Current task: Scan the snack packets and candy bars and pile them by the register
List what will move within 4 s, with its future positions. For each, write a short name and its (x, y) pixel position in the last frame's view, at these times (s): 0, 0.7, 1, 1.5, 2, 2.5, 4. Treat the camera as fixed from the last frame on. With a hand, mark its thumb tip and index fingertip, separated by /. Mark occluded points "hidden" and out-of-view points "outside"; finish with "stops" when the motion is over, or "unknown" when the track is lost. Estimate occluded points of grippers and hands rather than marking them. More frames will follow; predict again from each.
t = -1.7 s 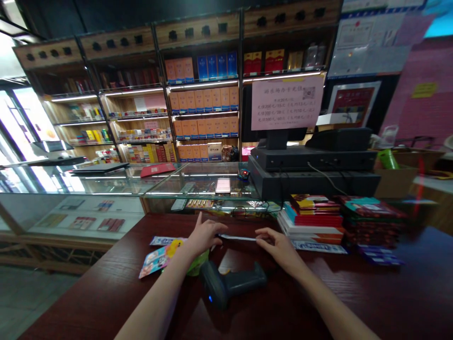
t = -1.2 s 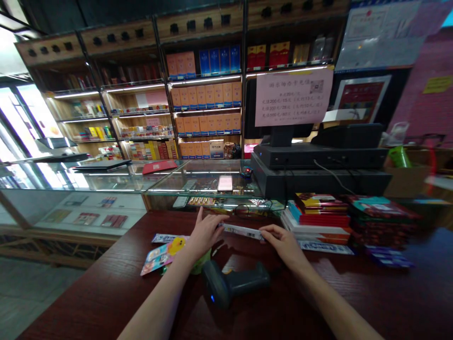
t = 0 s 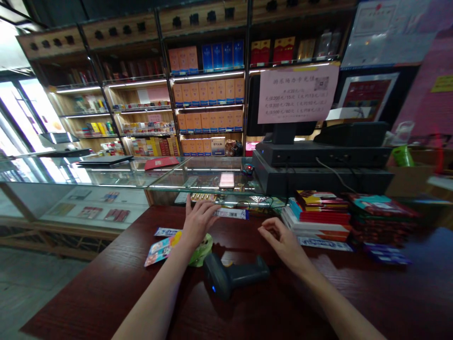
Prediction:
blue and white candy bar: (231, 213) (222, 208) (221, 207) (220, 208) (219, 208) (218, 208) (236, 217)
black barcode scanner: (234, 275) (231, 275) (236, 262) (246, 242) (246, 239) (244, 244) (229, 264)
left hand: (218, 216)/(221, 207) (209, 212)/(213, 203) (207, 211)/(211, 202) (206, 211)/(211, 202) (205, 209)/(210, 202) (205, 210)/(209, 202) (220, 214)/(225, 208)
right hand: (261, 229)/(263, 228) (247, 292)/(232, 266) (252, 276)/(239, 252) (258, 256)/(248, 224) (257, 253)/(248, 221) (256, 257)/(247, 222) (261, 221)/(258, 217)

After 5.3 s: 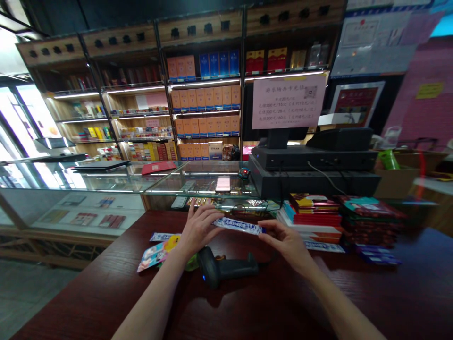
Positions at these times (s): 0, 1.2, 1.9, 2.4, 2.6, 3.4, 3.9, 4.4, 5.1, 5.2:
blue and white candy bar: (239, 226) (312, 246) (330, 259) (336, 260) (335, 259) (326, 255) stops
left hand: (223, 228)/(224, 217) (284, 245)/(288, 238) (300, 256)/(304, 255) (307, 266)/(314, 259) (308, 266)/(315, 256) (308, 265)/(317, 255) (283, 246)/(290, 244) (239, 225)/(243, 225) (186, 230)/(188, 229) (184, 231)/(187, 232)
right hand: (259, 235)/(258, 226) (335, 255)/(326, 245) (361, 266)/(346, 259) (370, 266)/(349, 250) (367, 265)/(347, 246) (369, 265)/(347, 244) (342, 258)/(320, 241) (292, 244)/(277, 233) (238, 236)/(227, 231) (236, 236)/(226, 231)

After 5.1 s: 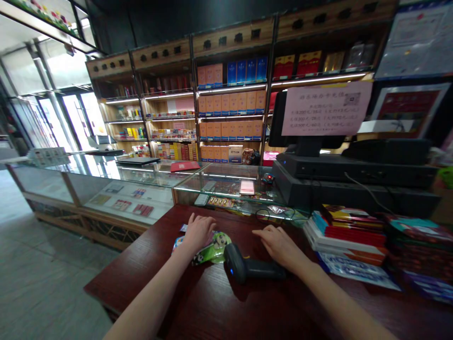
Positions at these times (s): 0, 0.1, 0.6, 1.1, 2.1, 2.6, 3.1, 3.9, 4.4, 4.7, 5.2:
pink and yellow snack packet: (178, 245) (178, 245) (187, 234) (222, 228) (245, 224) (253, 229) (249, 226) (254, 225) (249, 219) (245, 215) (244, 216)
left hand: (213, 225)/(215, 225) (212, 226)/(214, 227) (216, 222)/(220, 220) (238, 218)/(241, 217) (240, 234)/(240, 207) (243, 233)/(242, 215) (236, 218)/(235, 214) (239, 235)/(242, 210) (237, 230)/(237, 208) (234, 227)/(233, 205) (233, 227)/(233, 206)
right hand: (264, 238)/(253, 232) (262, 238)/(251, 232) (261, 238)/(251, 230) (242, 229)/(237, 223) (263, 229)/(264, 220) (276, 233)/(273, 228) (271, 229)/(267, 231) (278, 227)/(277, 234) (273, 228)/(271, 220) (267, 245)/(262, 230) (260, 280)/(247, 247)

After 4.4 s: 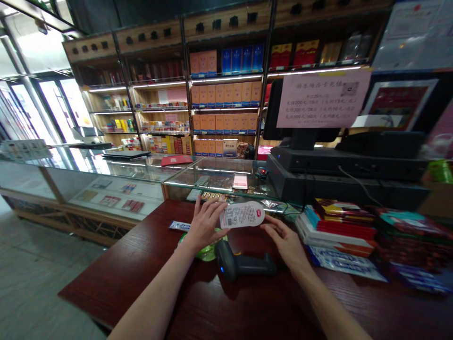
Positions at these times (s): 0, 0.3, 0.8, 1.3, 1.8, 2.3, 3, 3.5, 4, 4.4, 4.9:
black barcode scanner: (241, 263) (241, 263) (240, 265) (249, 259) (254, 255) (252, 258) (246, 270) (251, 270) stops
pink and yellow snack packet: (241, 214) (237, 211) (236, 212) (236, 212) (236, 212) (235, 212) (236, 212) (243, 214) (252, 220) (250, 218) (262, 216)
left hand: (228, 227)/(228, 204) (225, 224)/(224, 201) (224, 224)/(224, 202) (223, 222)/(224, 202) (222, 222)/(224, 202) (221, 221)/(224, 202) (223, 222)/(224, 202) (227, 223)/(229, 203) (234, 226)/(237, 209) (228, 221)/(235, 203) (239, 218)/(238, 195)
right hand: (266, 225)/(263, 216) (259, 242)/(254, 227) (250, 278)/(238, 244) (262, 269)/(249, 238) (267, 266)/(256, 229) (264, 268)/(253, 233) (256, 283)/(243, 248) (268, 244)/(264, 226) (280, 232)/(274, 218) (275, 234)/(269, 220) (282, 231)/(276, 217)

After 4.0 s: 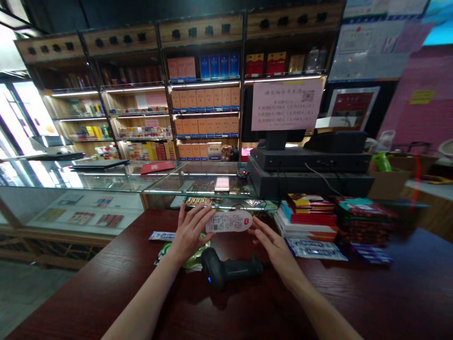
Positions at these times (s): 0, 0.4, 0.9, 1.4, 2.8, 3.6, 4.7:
pink and yellow snack packet: (229, 221) (228, 219) (236, 214) (278, 226) (369, 285) (368, 282) (368, 282)
left hand: (214, 229)/(216, 212) (209, 224)/(215, 206) (218, 220)/(216, 198) (261, 243)/(259, 212) outside/(358, 290) outside/(362, 288) (256, 244)/(252, 230)
right hand: (255, 229)/(252, 217) (251, 232)/(247, 219) (256, 228)/(253, 215) (321, 242)/(308, 231) (416, 305)/(396, 285) (413, 298)/(396, 279) (301, 253)/(292, 238)

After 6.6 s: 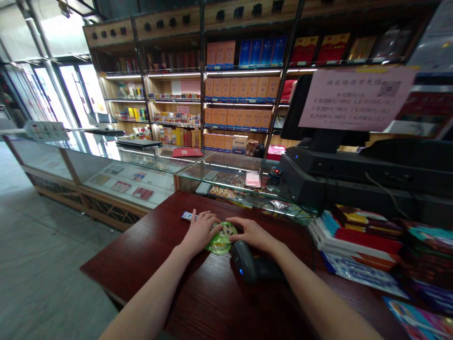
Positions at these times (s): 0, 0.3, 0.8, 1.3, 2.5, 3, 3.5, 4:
black barcode scanner: (257, 266) (257, 266) (257, 266) (257, 266) (257, 266) (258, 264) (273, 250) (272, 256)
green snack packet: (220, 236) (226, 232) (245, 226) (258, 222) (252, 214) (250, 210) stops
left hand: (221, 226)/(221, 225) (225, 227)/(226, 222) (231, 232)/(235, 210) (238, 224)/(247, 207) (236, 225)/(239, 203) (233, 220)/(235, 199) stops
right hand: (230, 241)/(225, 221) (234, 238)/(229, 217) (260, 228)/(259, 217) (274, 218)/(269, 222) (277, 295)/(262, 251) (273, 278)/(257, 246) (287, 268)/(280, 228) (288, 273)/(278, 233)

